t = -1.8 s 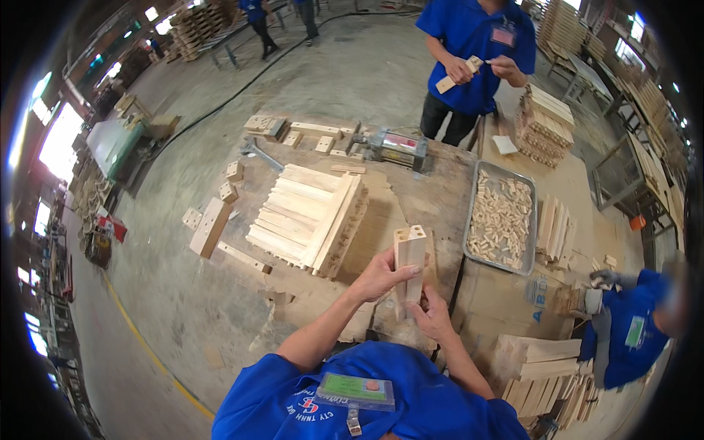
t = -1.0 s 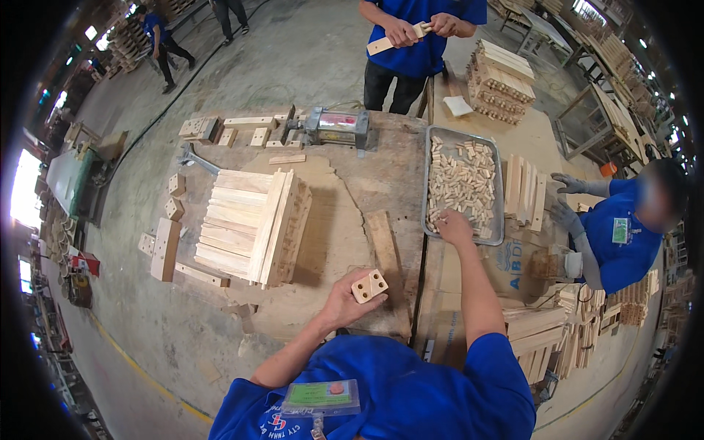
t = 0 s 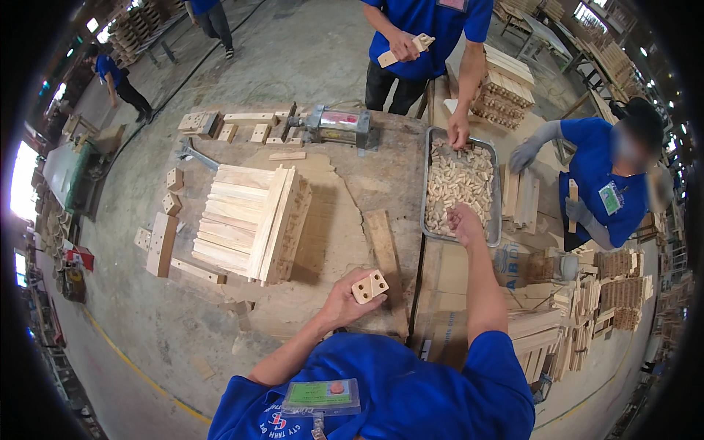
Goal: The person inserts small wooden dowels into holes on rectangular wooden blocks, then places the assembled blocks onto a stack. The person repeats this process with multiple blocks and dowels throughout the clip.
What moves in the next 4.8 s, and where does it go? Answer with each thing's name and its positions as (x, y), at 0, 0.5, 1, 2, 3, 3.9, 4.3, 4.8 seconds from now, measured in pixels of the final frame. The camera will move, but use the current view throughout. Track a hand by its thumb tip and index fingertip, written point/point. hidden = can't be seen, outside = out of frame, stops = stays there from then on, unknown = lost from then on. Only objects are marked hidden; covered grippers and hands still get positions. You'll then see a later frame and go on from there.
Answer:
pair of drilled wooden blocks: (370, 288) (376, 289) (384, 291) (391, 293) (389, 291) (379, 295) stops
small bunch of wooden dowels: (453, 220) (441, 233) (409, 278) (397, 282) (411, 286) (394, 285) stops
left hand: (384, 298)/(381, 276) (389, 299)/(386, 276) (390, 302)/(393, 276) (394, 304)/(398, 277) (394, 303)/(394, 276) (391, 301)/(387, 280) stops
right hand: (454, 202)/(452, 203) (446, 223)/(445, 223) (405, 280)/(404, 274) (401, 287)/(409, 284) (413, 292)/(410, 286) (441, 228)/(441, 230) (454, 215)/(456, 215) (448, 214)/(450, 210)

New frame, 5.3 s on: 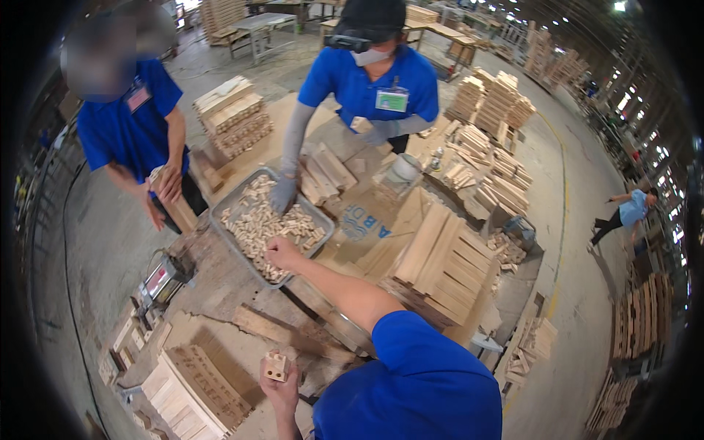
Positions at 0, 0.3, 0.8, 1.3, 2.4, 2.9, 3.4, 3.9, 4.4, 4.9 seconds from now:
pair of drilled wooden blocks: (276, 367) (282, 367) (292, 362) (296, 359) (291, 357) (293, 357) (276, 365) (259, 362) (260, 363) (250, 369)
long wooden striking paddle: (288, 335) (288, 335) (288, 335) (288, 335) (288, 335) (288, 335) (288, 335) (263, 307) (245, 295) (268, 304)
small bunch of wooden dowels: hidden hidden hidden hidden (284, 339) (287, 339) (268, 350) (250, 348) (252, 349) hidden
small bunch of wooden dowels: hidden (244, 290) (278, 370) (279, 371) (290, 364) (289, 369) (277, 361) (260, 358) (262, 360) hidden
left hand: (293, 365)/(278, 353) (299, 365)/(281, 353) (302, 356)/(284, 347) (305, 357)/(280, 344) (301, 358)/(277, 347) (305, 356)/(276, 348) (288, 361)/(261, 354) (268, 356)/(246, 351) (271, 358)/(249, 351) (252, 359)/(236, 352)
right hand: (263, 252)/(267, 252) (245, 295)/(240, 289) (284, 364)/(270, 369) (283, 371)/(277, 366) (296, 363)/(288, 359) (293, 371)/(288, 367) (303, 344)/(297, 332) (327, 333)/(315, 309) (328, 353)/(297, 320) (316, 333)/(304, 303)

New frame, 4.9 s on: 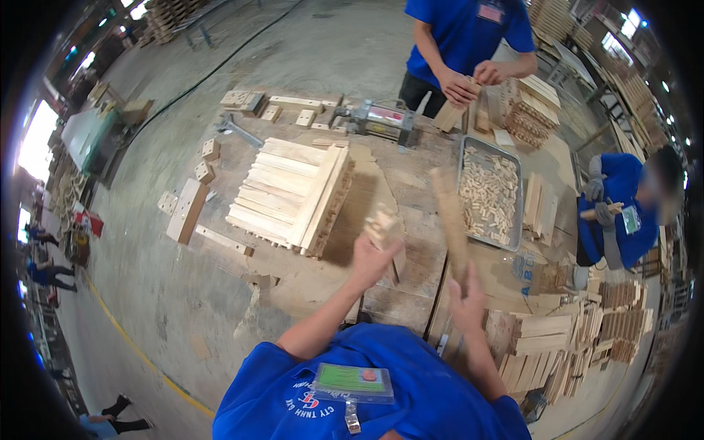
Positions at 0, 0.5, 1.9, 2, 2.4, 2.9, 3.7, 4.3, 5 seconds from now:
pair of drilled wooden blocks: (386, 242) (408, 289) (410, 279) (412, 279) (409, 282) (410, 281) (412, 280) (410, 274) (426, 283)
long wooden striking paddle: (453, 231) (427, 242) stops
small bunch of wooden dowels: hidden hidden hidden hidden (458, 218) (480, 222) (481, 221) (457, 241) (445, 272)
left hand: (401, 241)/(395, 222) (394, 261)/(412, 272) (421, 287)/(423, 265) (423, 287)/(425, 265) (422, 290)/(422, 267) (422, 288)/(423, 266) (422, 287)/(423, 266) (420, 284)/(419, 261) (433, 288)/(437, 268)
right hand: (451, 284)/(471, 261) (397, 291)/(415, 263) (453, 214)/(454, 210) (455, 215)/(456, 210) (453, 221)/(453, 207) (482, 203)/(480, 204) (489, 205)/(482, 202) (458, 239)/(457, 233) (451, 278)/(450, 272)

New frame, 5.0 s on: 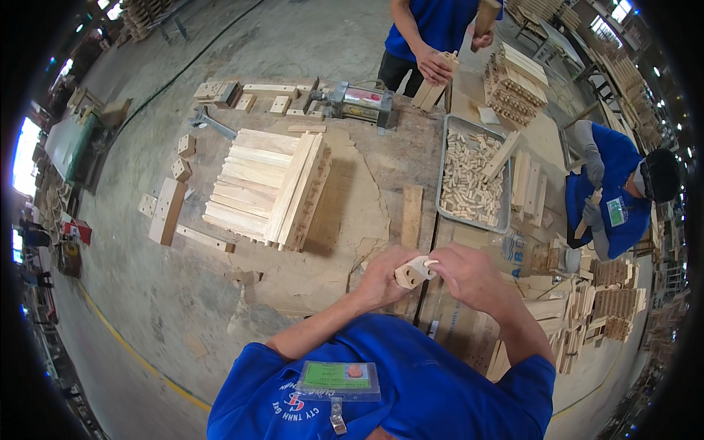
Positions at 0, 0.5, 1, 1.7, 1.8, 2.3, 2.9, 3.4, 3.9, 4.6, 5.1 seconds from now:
pair of drilled wooden blocks: (412, 273) (415, 275) (408, 262) (409, 260) (408, 259) (410, 261) (411, 259) (411, 254) (409, 257) (408, 261) (394, 259)
small bunch of wooden dowels: (431, 263) (426, 265) (460, 253) (454, 250) (454, 250) (431, 254) (457, 257) (433, 257) (404, 254) stops
left hand: (420, 278)/(423, 257) (422, 279)/(424, 259) (417, 269)/(416, 246) (417, 269)/(415, 244) (417, 269)/(414, 244) (419, 269)/(416, 245) (418, 266)/(416, 243) (418, 263)/(417, 238) (420, 261)/(417, 237) (420, 265)/(415, 239) (405, 266)/(403, 242)
right hand: (437, 270)/(436, 263) (430, 273)/(438, 268) (464, 240)/(459, 232) (457, 246)/(448, 238) (458, 248)/(449, 240) (432, 257)/(435, 251) (444, 265)/(441, 252) (441, 264)/(435, 249) (419, 259)/(410, 252) (421, 256)/(414, 247) (453, 203)/(453, 202)

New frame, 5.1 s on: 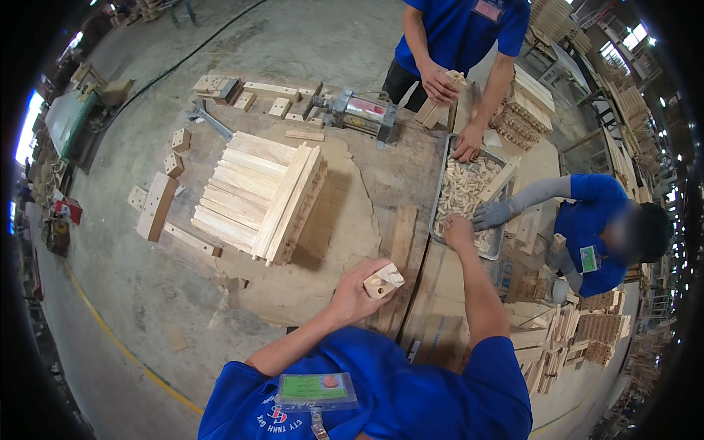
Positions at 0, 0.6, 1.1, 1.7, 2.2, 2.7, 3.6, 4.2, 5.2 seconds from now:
pair of drilled wooden blocks: (383, 282) (386, 279) (394, 281) (396, 279) (384, 279) (380, 276) (385, 280) (385, 276) (423, 221)
long wooden striking paddle: (399, 253) (399, 253) (399, 253) (399, 253) (404, 242) (440, 262) (429, 293) (509, 270) (583, 282)
small bunch of wooden dowels: (391, 276) (395, 275) (402, 272) (405, 268) (392, 270) (390, 269) (393, 274) (394, 270) (441, 208)
small wooden dowel: hidden (452, 221) (397, 294) (395, 289) (384, 283) (381, 280) hidden hidden hidden
left hand: (393, 289)/(393, 265) (396, 288)/(395, 262) (406, 291)/(402, 264) (405, 289)/(402, 263) (394, 285)/(389, 258) (393, 285)/(390, 260) (392, 286)/(393, 261) (394, 286)/(393, 262) (430, 239)/(432, 214)
right hand: (446, 223)/(447, 223) (449, 224)/(448, 219) (404, 301)/(402, 291) (399, 299)/(404, 291) (387, 293)/(410, 271) (437, 320)/(452, 302) (444, 361)/(456, 341) (471, 366)/(475, 348) (522, 359)/(530, 331)

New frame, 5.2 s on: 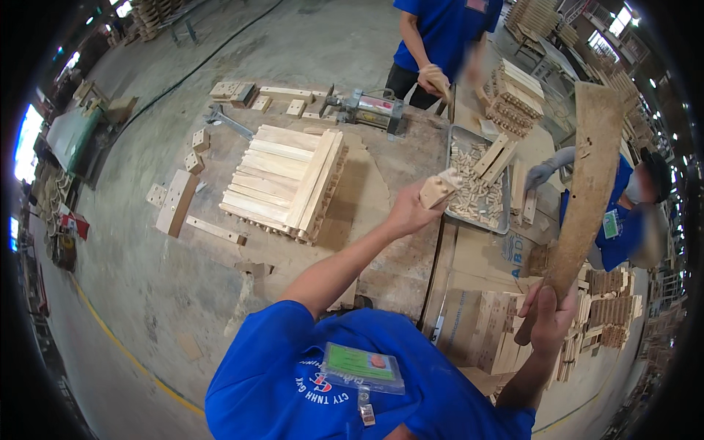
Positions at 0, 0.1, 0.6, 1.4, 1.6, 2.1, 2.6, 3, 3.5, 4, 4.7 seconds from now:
pair of drilled wooden blocks: (437, 191) (437, 202) (428, 210) (429, 209) (424, 204) (429, 225) (428, 221) (430, 220) (428, 223) (387, 201) (385, 206)
long wooden striking paddle: (583, 209) (608, 199) (469, 230) (513, 211) (481, 221) (507, 224) (540, 257) (564, 276) (467, 226) (409, 275) (409, 275)
small bunch of wooden dowels: (451, 178) (452, 190) (449, 194) (444, 199) hidden hidden hidden hidden hidden hidden hidden
left hand: (445, 206)/(443, 186) (438, 217)/(435, 199) (433, 221)/(433, 201) (432, 222)/(432, 203) (428, 220)/(425, 204) (421, 207)/(436, 207) (419, 210)/(431, 207) (419, 209)/(432, 205) (427, 206)/(434, 209) (396, 193)/(401, 191) (394, 204)/(404, 189)
right hand: (548, 288)/(548, 266) (571, 292)/(571, 269) (488, 285)/(498, 276) (490, 282)/(499, 270) (490, 283)/(493, 273) (487, 282)/(490, 276) (488, 302)/(496, 286) (483, 299)/(492, 286) (450, 270)/(462, 260) (402, 242)/(389, 236) (376, 266)/(371, 253)

